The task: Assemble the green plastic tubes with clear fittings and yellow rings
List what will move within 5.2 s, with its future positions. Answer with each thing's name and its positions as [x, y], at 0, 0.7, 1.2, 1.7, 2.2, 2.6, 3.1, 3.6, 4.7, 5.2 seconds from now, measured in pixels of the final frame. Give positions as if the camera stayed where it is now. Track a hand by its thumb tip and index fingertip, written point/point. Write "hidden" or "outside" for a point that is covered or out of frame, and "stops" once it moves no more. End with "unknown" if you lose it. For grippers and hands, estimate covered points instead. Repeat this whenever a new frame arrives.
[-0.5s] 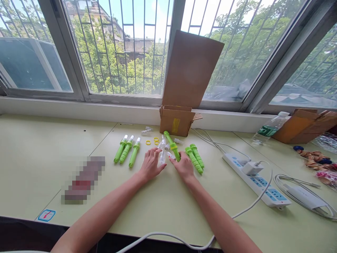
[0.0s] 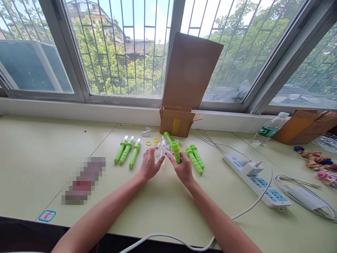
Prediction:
green plastic tube: [176, 153] [169, 156] [166, 159] [167, 160] [167, 160] [167, 160] [167, 160] [169, 156] stops
small clear fitting with red tip: [158, 152] [156, 150] [155, 151] [156, 151] [157, 152] [157, 152] [157, 151] [163, 148] stops
clear plastic tube cap: [164, 160] [164, 160] [164, 160] [164, 160] [164, 160] [164, 160] [164, 160] [164, 160] [160, 157] [143, 141]
left hand: [163, 158]/[159, 150] [153, 147]/[151, 145] [155, 148]/[153, 145] [155, 148]/[154, 145] [159, 152]/[158, 144] [160, 152]/[156, 144] [159, 151]/[156, 145] [158, 151]/[156, 145] [162, 160]/[166, 156] [136, 142]/[140, 141]
right hand: [170, 157]/[175, 157] [169, 161]/[168, 156] [168, 163]/[166, 158] [169, 164]/[166, 159] [168, 164]/[165, 160] [166, 164]/[163, 161] [165, 164]/[166, 162] [167, 162]/[166, 162] [170, 158]/[169, 158] [169, 159]/[169, 158]

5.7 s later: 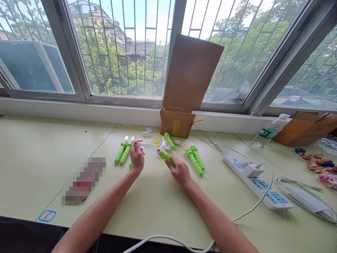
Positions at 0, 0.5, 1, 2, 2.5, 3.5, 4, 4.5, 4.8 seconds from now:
green plastic tube: [167, 158] [166, 161] [165, 160] [165, 162] [165, 163] [163, 163] [165, 161] [165, 162] [168, 168]
clear plastic tube cap: [146, 145] [151, 152] stops
left hand: [136, 142]/[142, 142] [154, 149]/[153, 149] [153, 148]/[151, 147] [151, 147]/[150, 148] [151, 147]/[150, 147] [151, 147]/[151, 148] [153, 148]/[150, 147] [155, 149]/[153, 149] [155, 150]/[153, 148]
right hand: [167, 162]/[166, 157] [166, 167]/[165, 157] [166, 164]/[167, 161] [165, 166]/[167, 162] [165, 167]/[167, 163] [164, 165]/[164, 170] [166, 165]/[165, 161] [165, 164]/[167, 171] [166, 164]/[165, 171]

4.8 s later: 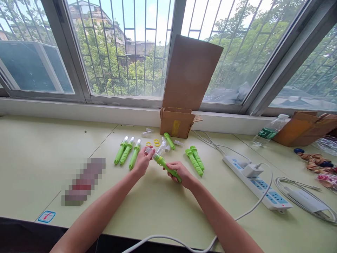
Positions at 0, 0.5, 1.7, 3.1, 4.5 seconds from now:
green plastic tube: [168, 169] [165, 161] [163, 162] [166, 168] [167, 168]
right hand: [166, 164]/[164, 171] [167, 163]/[166, 159] [163, 163]/[163, 169] stops

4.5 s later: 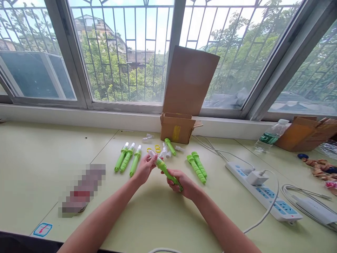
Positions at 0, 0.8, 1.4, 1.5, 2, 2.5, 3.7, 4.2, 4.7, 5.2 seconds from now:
green plastic tube: [169, 175] [167, 169] [170, 176] [170, 175] [167, 173] [167, 174] [167, 169] [165, 165] [156, 174] [147, 177]
clear plastic tube cap: [153, 156] [153, 155] [156, 154] [156, 153] [154, 153] [156, 153] [155, 154] [160, 149] [156, 150] [151, 155]
left hand: [157, 156]/[159, 157] [157, 156]/[159, 156] [158, 156]/[159, 158] [158, 157]/[160, 158] [158, 157]/[160, 159] [158, 156]/[159, 159] [157, 156]/[159, 157] [165, 161]/[164, 156] [160, 162]/[153, 153] [149, 165]/[148, 159]
right hand: [168, 169]/[164, 174] [166, 171]/[164, 169] [167, 169]/[164, 175] [168, 169]/[164, 175] [164, 168]/[168, 178] [164, 169]/[165, 177] [165, 171]/[163, 166] stops

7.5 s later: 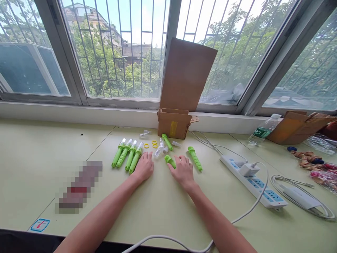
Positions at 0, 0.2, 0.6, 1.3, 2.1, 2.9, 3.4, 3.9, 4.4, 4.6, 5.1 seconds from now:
green plastic tube: [172, 163] [171, 164] [169, 158] [167, 160] [165, 161] stops
right hand: [170, 164]/[174, 159] [171, 167]/[174, 166] [168, 161]/[170, 159] [166, 163]/[165, 159] [164, 165]/[163, 160] stops

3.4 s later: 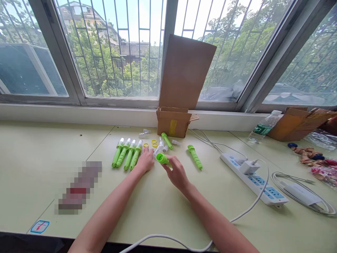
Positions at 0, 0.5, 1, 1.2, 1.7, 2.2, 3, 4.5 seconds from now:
yellow ring: [146, 145] [146, 145] [146, 145] [149, 147] [150, 146] [153, 142] [155, 144] hidden
left hand: [152, 159]/[155, 152] [152, 158]/[154, 153] [153, 159]/[154, 151] [154, 158]/[154, 152] [152, 157]/[155, 151] [155, 152]/[154, 138] [157, 152]/[155, 140] [152, 164]/[157, 153]

